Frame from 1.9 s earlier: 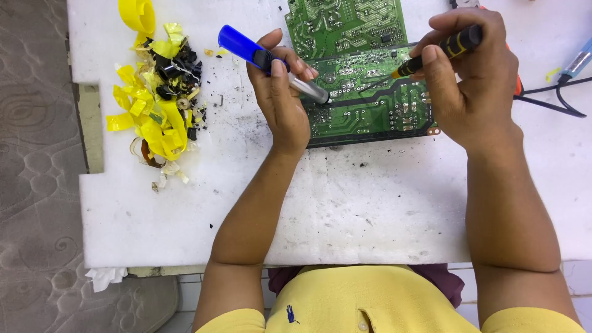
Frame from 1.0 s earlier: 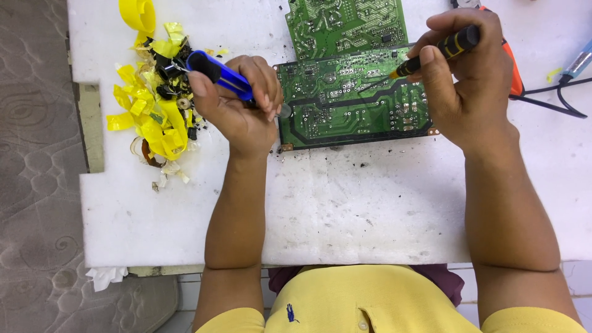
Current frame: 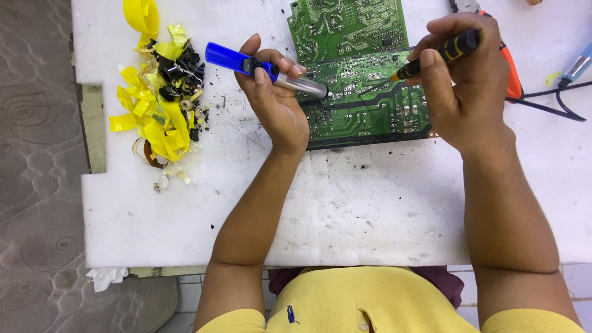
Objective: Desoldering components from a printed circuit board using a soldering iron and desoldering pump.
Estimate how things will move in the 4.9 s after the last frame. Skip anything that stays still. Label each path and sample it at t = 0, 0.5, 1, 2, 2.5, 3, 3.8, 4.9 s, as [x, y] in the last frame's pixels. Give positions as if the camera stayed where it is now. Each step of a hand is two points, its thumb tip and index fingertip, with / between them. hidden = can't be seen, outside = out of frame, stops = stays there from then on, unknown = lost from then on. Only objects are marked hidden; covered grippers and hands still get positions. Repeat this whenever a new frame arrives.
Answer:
blue and silver desoldering pump: [275, 76] [288, 72] [283, 82] [279, 80] [287, 72] [305, 96] [350, 131] [490, 38]
black and yellow screwdriver: [416, 67] [414, 68] [415, 69] [410, 71] [410, 71] [395, 81] [347, 92] [323, 67]
left hand: [259, 72]/[258, 42] [298, 65]/[284, 42] [277, 73]/[297, 69] [267, 74]/[263, 48] [299, 64]/[278, 36] [282, 106]/[331, 72] [360, 98]/[359, 54] [334, 71]/[327, 45]
right hand: [430, 50]/[436, 31] [426, 53]/[434, 32] [428, 53]/[436, 32] [419, 59]/[430, 37] [416, 60]/[428, 36] [391, 76]/[410, 45] [351, 146]/[358, 72] [519, 17]/[497, 1]

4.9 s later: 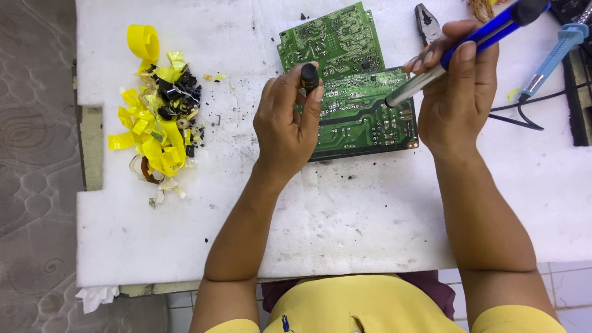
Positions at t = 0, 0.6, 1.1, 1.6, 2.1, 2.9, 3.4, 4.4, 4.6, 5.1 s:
blue and silver desoldering pump: [448, 62] [464, 71] [458, 58] [441, 57] [432, 59] [491, 33] [485, 35] [433, 76] [433, 74] [488, 63]
black and yellow screwdriver: [308, 87] [322, 94] [318, 90] [307, 83] [309, 85] [309, 84] [310, 84] [257, 96] [262, 97] [224, 87]
green circuit board with black border: [341, 116] [341, 116] [341, 116] [341, 116] [341, 116] [341, 116] [341, 116] [343, 117] [344, 117] [346, 76]
left hand: [318, 91]/[311, 69] [333, 100]/[328, 78] [326, 96]/[324, 74] [316, 90]/[314, 69] [318, 92]/[315, 70] [318, 93]/[315, 70] [318, 93]/[315, 71] [273, 96]/[258, 114] [274, 99]/[260, 113] [252, 76]/[246, 69]
right hand: [468, 45]/[450, 32] [546, 59]/[460, 77] [478, 36]/[459, 16] [461, 32]/[436, 24] [428, 54]/[426, 25] [517, 7]/[497, 7] [518, 11]/[472, 9] [409, 83]/[421, 87] [410, 84]/[426, 90] [445, 58]/[451, 44]

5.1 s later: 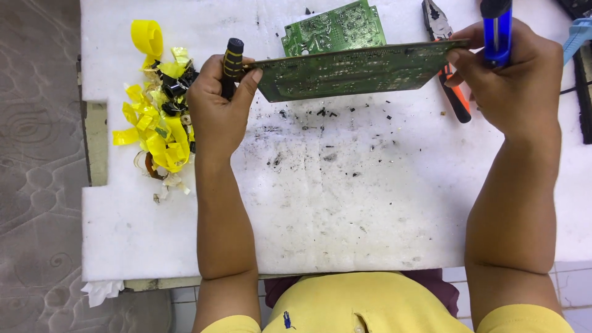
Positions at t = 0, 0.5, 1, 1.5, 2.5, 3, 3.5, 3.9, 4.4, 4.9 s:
blue and silver desoldering pump: [497, 58] [467, 49] [435, 60] [453, 43] [408, 56] [398, 62] [504, 39] [495, 50] [454, 55] [441, 47]
black and yellow screwdriver: [228, 83] [244, 82] [259, 85] [229, 61] [299, 71] [300, 72] [301, 73] [301, 73] [296, 73] [310, 79]
green circuit board with black border: [352, 72] [350, 91] [347, 102] stops
left hand: [256, 72]/[250, 65] [272, 75]/[266, 73] [279, 84]/[269, 80] [236, 63]/[227, 34] [305, 77]/[302, 55] [306, 78]/[303, 55] [307, 80]/[304, 56] [306, 79]/[303, 56] [302, 78]/[298, 56] [318, 87]/[310, 65]
right hand: [452, 54]/[459, 40] [432, 48]/[443, 45] [410, 65]/[420, 65] [443, 32]/[443, 26] [413, 52]/[415, 33] [402, 61]/[399, 43] outside/[505, 29] [563, 14]/[501, 42] [481, 34]/[456, 44] [434, 35]/[444, 33]

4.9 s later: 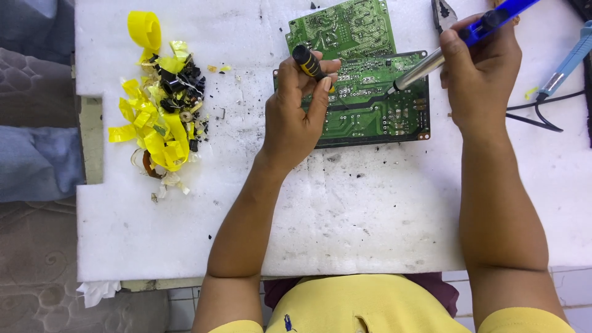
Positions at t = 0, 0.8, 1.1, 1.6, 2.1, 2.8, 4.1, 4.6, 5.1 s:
blue and silver desoldering pump: [453, 44] [447, 49] [431, 53] [414, 115] [444, 47] [424, 52] [428, 50] [435, 44] [426, 48]
black and yellow screwdriver: [318, 75] [331, 79] [333, 79] [325, 126] [324, 78] [325, 77] [328, 77] stops
left hand: [326, 83]/[319, 60] [337, 89]/[330, 61] [339, 89]/[331, 62] [333, 135]/[331, 112] [334, 87]/[329, 65] [333, 87]/[328, 59] [336, 86]/[331, 59] [338, 90]/[335, 64] [336, 90]/[333, 63]
right hand: [447, 32]/[457, 30] [434, 39]/[449, 35] [417, 47]/[427, 42] [407, 108]/[414, 104] [435, 37]/[444, 33] [414, 47]/[423, 41] [418, 45]/[421, 41] [426, 39]/[427, 35] [417, 42]/[418, 39]

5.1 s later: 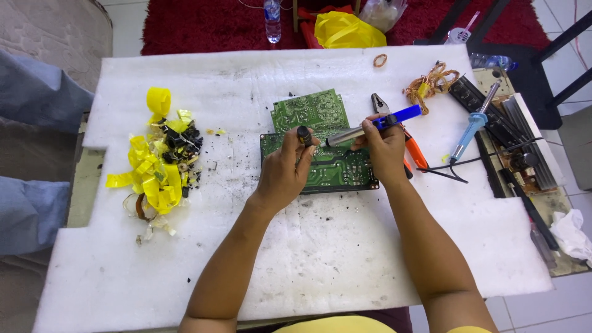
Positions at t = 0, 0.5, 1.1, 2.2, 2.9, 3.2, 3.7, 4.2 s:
blue and silver desoldering pump: [372, 127] [377, 125] [375, 125] [385, 121] [386, 121] [390, 120] [379, 124] [373, 129]
black and yellow screwdriver: [307, 142] [305, 140] [305, 140] [306, 141] [304, 140] [299, 139] [284, 131] [285, 131]
left hand: [311, 149]/[310, 131] [311, 147]/[308, 130] [310, 147]/[308, 132] [310, 147]/[308, 131] [308, 146]/[305, 131] [303, 144]/[299, 129] [287, 134]/[280, 121] [288, 134]/[282, 121]
right hand: [365, 122]/[366, 120] [372, 121]/[373, 120] [370, 119]/[372, 118] [380, 116]/[381, 116] [380, 116]/[382, 115] [386, 115]/[387, 114] [376, 120]/[377, 118] [369, 124]/[370, 123]

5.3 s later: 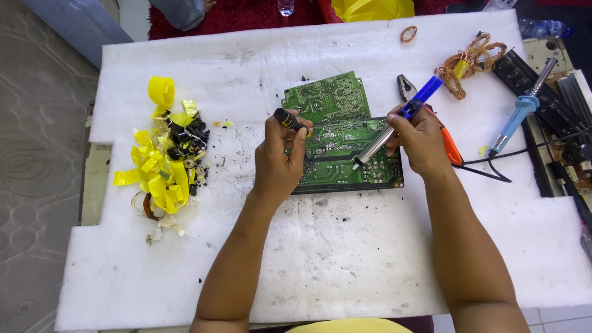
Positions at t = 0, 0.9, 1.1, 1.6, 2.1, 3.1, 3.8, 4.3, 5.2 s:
blue and silver desoldering pump: [398, 120] [401, 114] [397, 121] [410, 111] [400, 114] [391, 115] [366, 127] stops
black and yellow screwdriver: [297, 127] [299, 127] [299, 127] [300, 127] [300, 127] [294, 125] [281, 120] stops
left hand: [301, 131]/[293, 115] [302, 132]/[294, 116] [302, 133]/[294, 116] [303, 133]/[295, 116] [303, 133]/[295, 116] [296, 129]/[290, 114] [287, 126]/[276, 109] stops
right hand: [388, 118]/[391, 116] [396, 109]/[398, 108] [389, 118]/[391, 115] [405, 105]/[405, 104] [397, 108]/[399, 106] [388, 111]/[388, 110] [361, 128]/[362, 122] stops

